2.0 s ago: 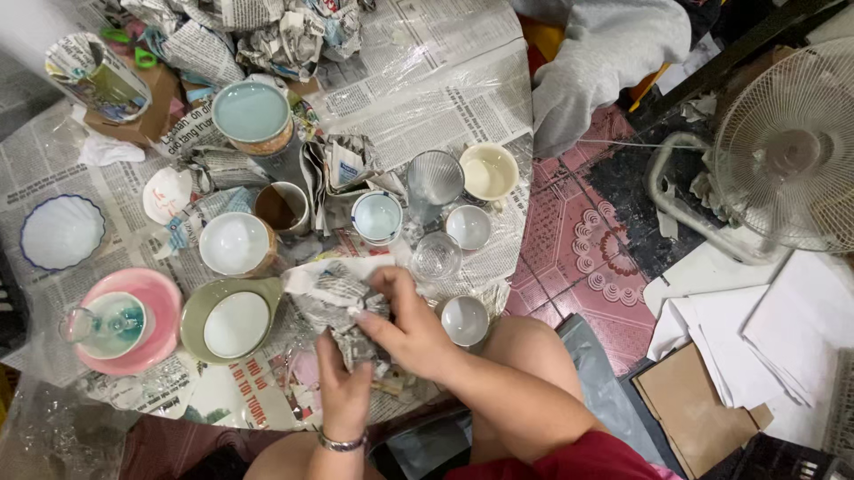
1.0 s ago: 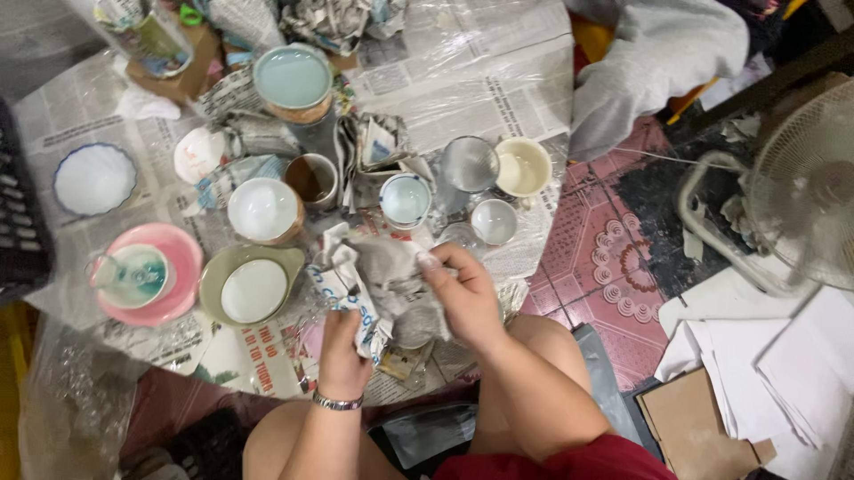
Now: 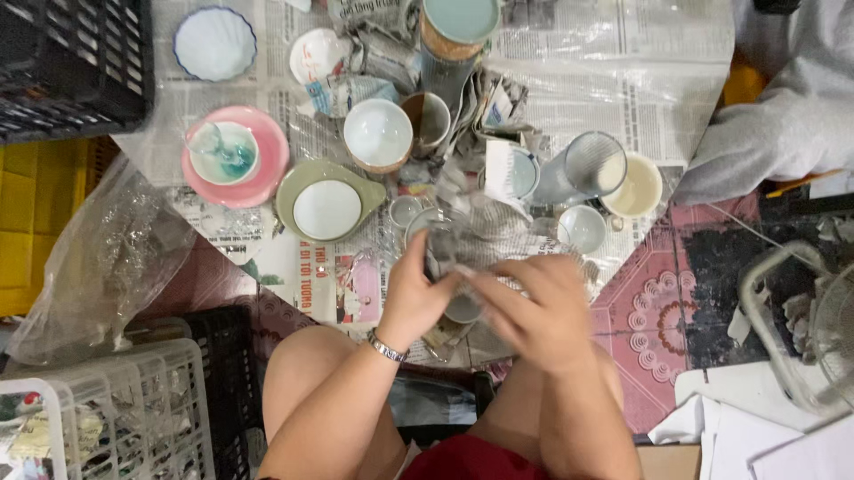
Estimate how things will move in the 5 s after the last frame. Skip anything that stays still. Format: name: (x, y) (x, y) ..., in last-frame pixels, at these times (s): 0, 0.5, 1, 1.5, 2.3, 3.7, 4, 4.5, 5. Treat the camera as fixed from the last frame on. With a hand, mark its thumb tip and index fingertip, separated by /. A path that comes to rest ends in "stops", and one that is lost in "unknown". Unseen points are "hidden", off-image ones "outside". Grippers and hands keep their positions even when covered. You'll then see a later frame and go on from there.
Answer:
small crumpled newspaper sheet: (491, 229) (562, 255) (508, 248) (472, 294) (488, 337) (496, 458) (508, 452) (505, 462) (489, 434)
small clear glass cup: (447, 251) (478, 266) (676, 238) (600, 219) (578, 231) stops
left hand: (460, 269)/(441, 229) (483, 295)/(470, 231) (447, 263)/(417, 193) (417, 242)/(412, 217) (457, 304)/(465, 279) (463, 468)/(468, 439) (458, 471)/(470, 434) (469, 474)/(467, 441) (477, 457)/(474, 443)
right hand: (482, 284)/(484, 259) (488, 253)/(491, 223) (661, 244)/(699, 216) (613, 223)/(644, 190) (583, 295)/(623, 251) (515, 459)/(507, 418) (526, 431)/(517, 386) (515, 466)/(503, 406) (533, 400)/(524, 383)

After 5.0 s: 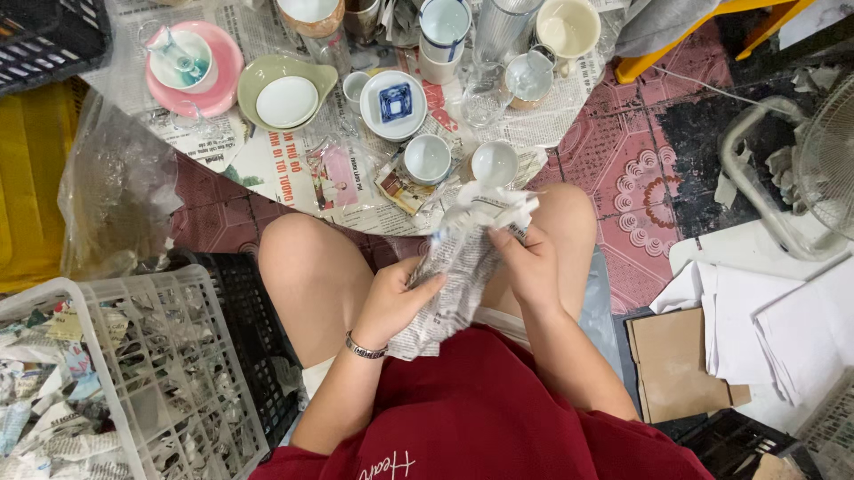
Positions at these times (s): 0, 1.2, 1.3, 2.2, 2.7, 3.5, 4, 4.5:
small crumpled newspaper sheet: (458, 267) (443, 283) (437, 281) (445, 264) (455, 258) (447, 258) (436, 242) (442, 233)
left hand: (444, 278)/(444, 274) (406, 259)/(414, 240) (404, 251)/(413, 236) (424, 269)/(414, 222) (438, 285)/(437, 246) (432, 275)/(427, 233) (413, 253)/(412, 236) (423, 260)/(427, 248)
right hand: (498, 235)/(489, 223) (474, 284)/(453, 276) (472, 286)/(450, 275) (483, 257)/(482, 195) (470, 251)/(467, 226) (490, 252)/(473, 241) (498, 239)/(469, 201) (441, 259)/(429, 253)

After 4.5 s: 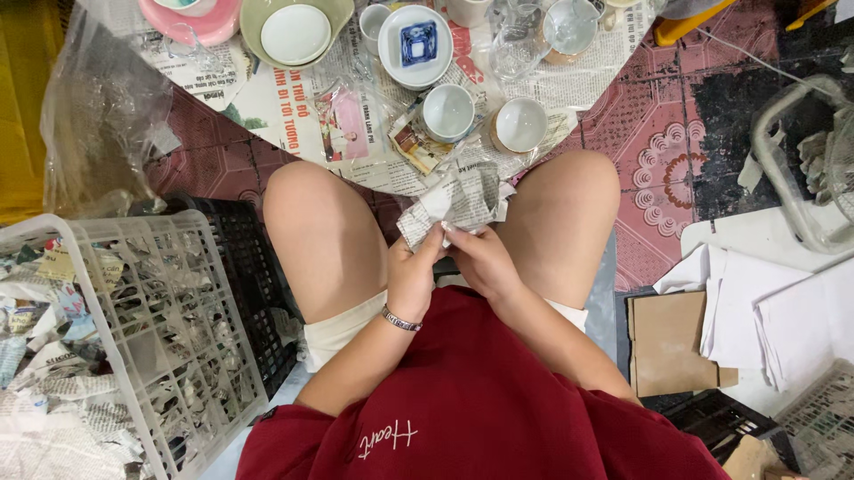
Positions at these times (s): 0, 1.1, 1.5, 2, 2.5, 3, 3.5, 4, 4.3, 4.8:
small crumpled newspaper sheet: (456, 203) (464, 211) (477, 206) (439, 246) (442, 246) (451, 226) (401, 144) (428, 128) (435, 141) (443, 147)
white mug with blue-green pattern: (448, 112) (448, 112) (448, 112) (448, 112) (448, 112) (448, 112) (447, 108) (499, 123) (473, 124) (477, 90)
left hand: (434, 230)/(439, 217) (438, 232)/(455, 231) (432, 233)/(449, 232) (422, 222)/(419, 223) (438, 230)/(429, 232) (437, 235)/(441, 239) (382, 165)/(391, 164) (411, 138)/(406, 144) (416, 150)/(419, 137) (425, 143)/(418, 145)
right hand: (453, 230)/(440, 222) (471, 213)/(469, 198) (484, 203)/(479, 198) (442, 248)/(445, 248) (457, 218)/(453, 223) (475, 202)/(468, 200) (444, 151)/(452, 124) (497, 156)/(499, 154) (478, 160)/(482, 155) (481, 120)/(483, 111)

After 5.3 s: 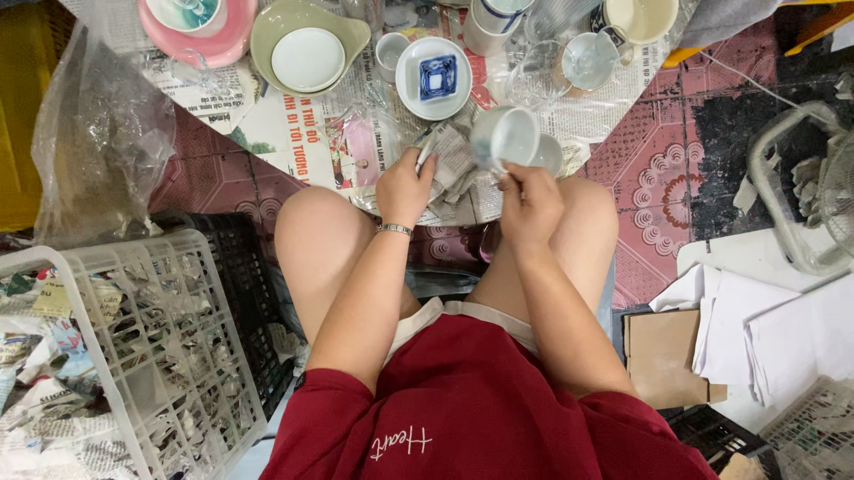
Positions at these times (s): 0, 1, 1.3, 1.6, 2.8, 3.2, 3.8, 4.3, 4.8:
small crumpled newspaper sheet: (451, 160) (431, 167) (433, 162) (433, 164) (401, 129) (401, 129) (401, 129) hidden hidden
white mug with blue-green pattern: (507, 139) (463, 155) (466, 151) (464, 149) (467, 147) (467, 147) (467, 147) (467, 147) hidden
newspaper sheet with blue banner: hidden hidden hidden hidden outside outside outside (403, 20) (452, 66)
left hand: (434, 157)/(423, 158) (429, 191)/(424, 159) (438, 199)/(421, 164) (447, 202)/(420, 164) outside outside outside (362, 44)/outside (455, 83)/(420, 29)
right hand: (506, 175)/(508, 166) (460, 184)/(464, 180) (459, 181)/(464, 178) (458, 178)/(463, 173) outside outside outside (459, 52)/(477, 5) (494, 94)/(505, 55)

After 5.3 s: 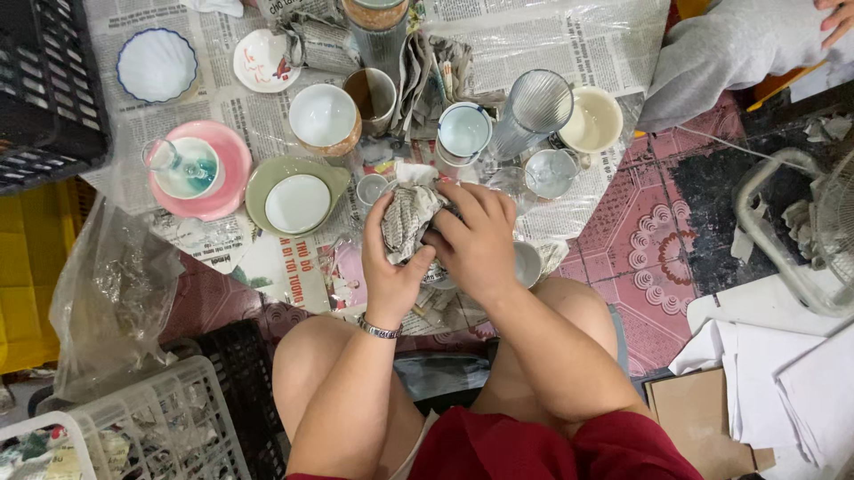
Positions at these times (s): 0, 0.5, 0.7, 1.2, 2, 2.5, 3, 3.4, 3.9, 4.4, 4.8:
newspaper sheet with blue banner: (412, 217) (410, 221) (411, 220) (411, 222) (418, 231) (421, 223) (411, 255) (400, 219) (400, 209) (416, 204) (363, 191)
newspaper sheet with blue headline: hidden hidden hidden hidden hidden (478, 214) (505, 231) (448, 160) (461, 163) (460, 161) hidden
cream ribbed ceramic cup: hidden hidden hidden hidden hidden hidden (435, 248) hidden hidden hidden (431, 218)
left hand: (434, 247)/(388, 196) (426, 237)/(391, 200) (429, 238)/(395, 200) (425, 237)/(394, 200) (396, 226)/(394, 200) (400, 228)/(395, 202) (377, 238)/(398, 210) (378, 228)/(365, 203) (384, 230)/(365, 203) (395, 232)/(382, 204) (327, 234)/(321, 217)
right hand: (429, 238)/(439, 217) (429, 244)/(433, 224) (431, 242)/(434, 225) (431, 240)/(433, 228) (450, 239)/(452, 227) (498, 187)/(489, 171) (562, 175)/(531, 162) (492, 235)/(500, 207) (428, 243)/(442, 216) (429, 240)/(433, 229) (444, 216)/(436, 194)

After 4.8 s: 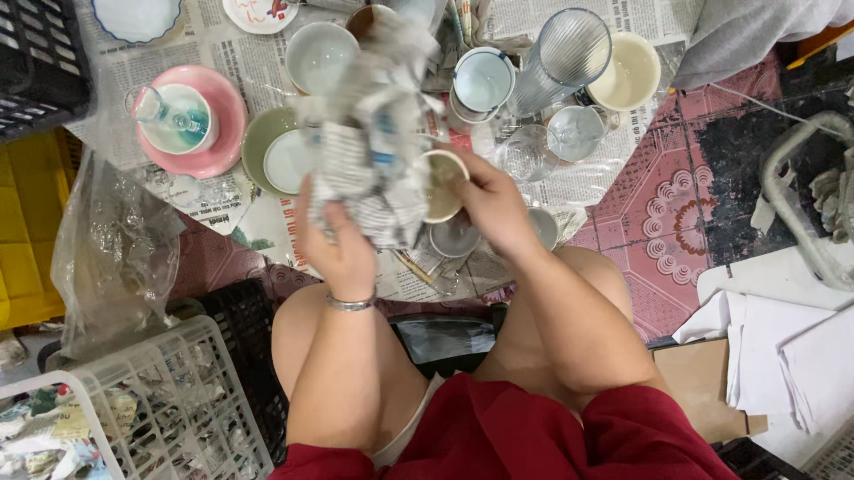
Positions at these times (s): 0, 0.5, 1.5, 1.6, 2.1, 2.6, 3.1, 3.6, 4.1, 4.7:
newspaper sheet with blue banner: (367, 153) (292, 132) (307, 127) (304, 128) (317, 135) (440, 275) (426, 319) (437, 386) (369, 364) (316, 362)
newspaper sheet with blue headline: hidden hidden (421, 193) (424, 187) (426, 184) (512, 281) (532, 326) (519, 356) (507, 323) (502, 310)
cream ribbed ceramic cup: (440, 185) (746, 60) (636, 83) (635, 83) (623, 94) (623, 94) hidden hidden hidden hidden
left hand: (328, 201)/(321, 181) (268, 225)/(256, 204) (310, 227)/(307, 200) (310, 229)/(305, 200) (318, 235)/(310, 209) (390, 315)/(406, 296) (359, 373)/(397, 357) (377, 396)/(394, 344) (338, 377)/(345, 364) (340, 395)/(339, 370)
right hand: (453, 184)/(446, 159) (746, 97)/(735, 76) (636, 95)/(635, 85) (635, 93)/(635, 84) (696, 80)/(706, 63) (487, 318)/(467, 294) (497, 336)/(505, 308) (499, 343)/(496, 324) (545, 293)/(548, 270) (551, 296)/(566, 265)

